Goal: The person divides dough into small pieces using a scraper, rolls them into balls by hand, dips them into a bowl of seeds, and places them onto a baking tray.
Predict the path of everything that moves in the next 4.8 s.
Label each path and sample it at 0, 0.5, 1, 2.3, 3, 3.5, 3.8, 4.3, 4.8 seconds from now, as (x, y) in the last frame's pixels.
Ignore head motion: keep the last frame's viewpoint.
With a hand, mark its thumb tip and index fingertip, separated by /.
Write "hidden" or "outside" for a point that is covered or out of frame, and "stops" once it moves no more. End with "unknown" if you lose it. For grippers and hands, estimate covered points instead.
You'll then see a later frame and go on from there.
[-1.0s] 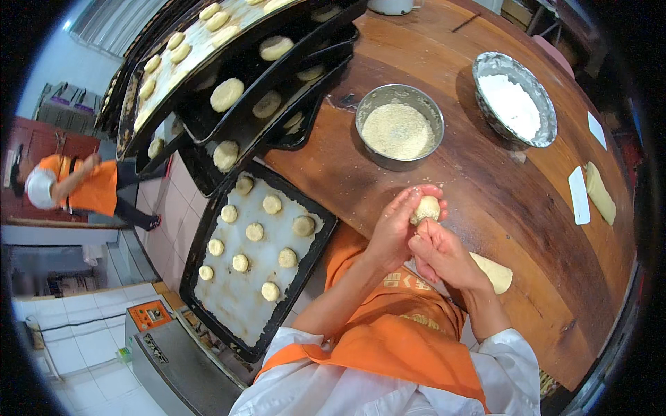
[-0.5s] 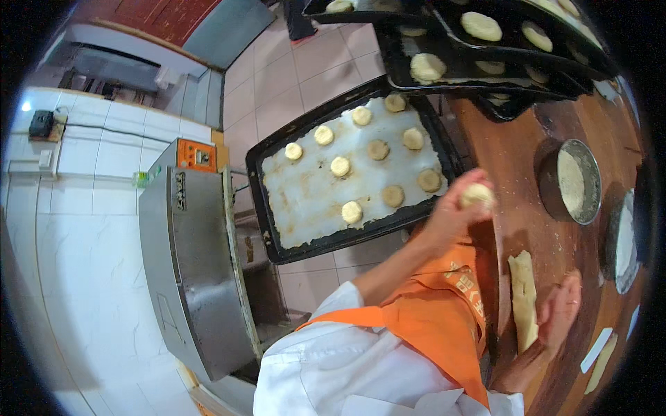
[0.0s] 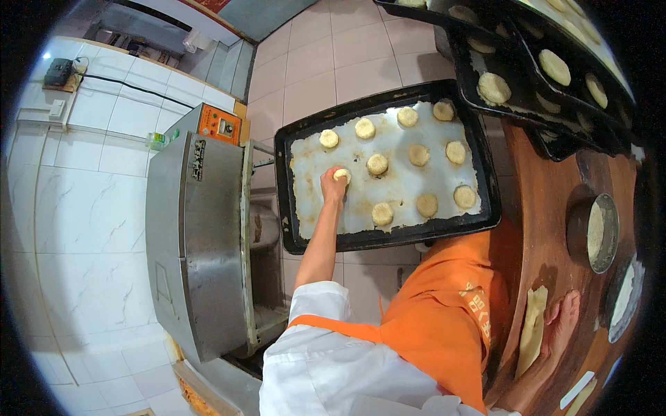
seed-coated dough ball: hidden hidden hidden hidden (577, 346) (606, 290) (611, 258) hidden (598, 323)
long dough log: (532, 331) (532, 331) (537, 348) (530, 347) stops
left hand: (344, 177)/(340, 168) (332, 172)/(324, 162) (532, 304)/(544, 285) (550, 351)/(575, 320) (548, 351)/(570, 341) (576, 275)/(596, 254) (589, 245)/(601, 235) (615, 239)/(617, 238) (590, 297)/(590, 305)
right hand: (570, 293)/(566, 299) (568, 310)/(568, 306) (516, 317)/(541, 307) (590, 346)/(606, 312) (578, 336)/(583, 308) (583, 349)/(590, 321) (572, 343)/(576, 323) (576, 356)/(577, 345) (567, 317)/(562, 330)

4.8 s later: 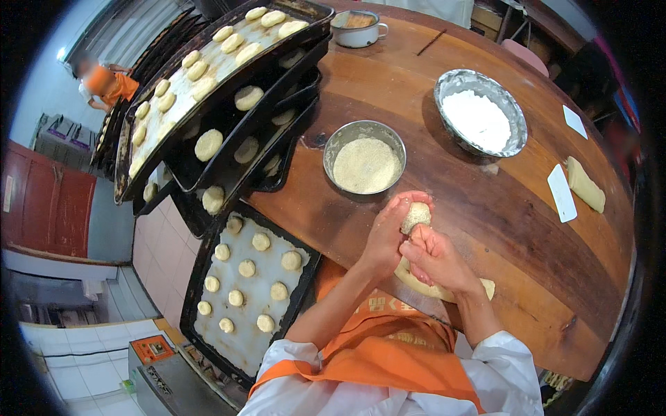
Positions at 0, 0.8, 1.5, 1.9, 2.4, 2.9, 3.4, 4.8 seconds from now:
seed-coated dough ball: (416, 216) (247, 337) (258, 346) stops
dough ball: hidden hidden hidden hidden (416, 274) (419, 267) (425, 263) (375, 157)
long dough log: (442, 287) (442, 287) (442, 287) (441, 277) (466, 287) stops
left hand: (407, 202)/(425, 199) (257, 333)/(249, 326) (260, 347)/(253, 341) (354, 279)/(348, 259) (423, 276)/(422, 259) (413, 250)/(412, 222) (418, 276)/(416, 233) (368, 159)/(371, 145)
right hand: (403, 246)/(420, 252) (447, 216)/(452, 222) (460, 228)/(461, 230) (408, 284)/(416, 251) (416, 287)/(421, 257) (429, 240)/(425, 203) (460, 220)/(456, 167) (475, 222)/(460, 218)

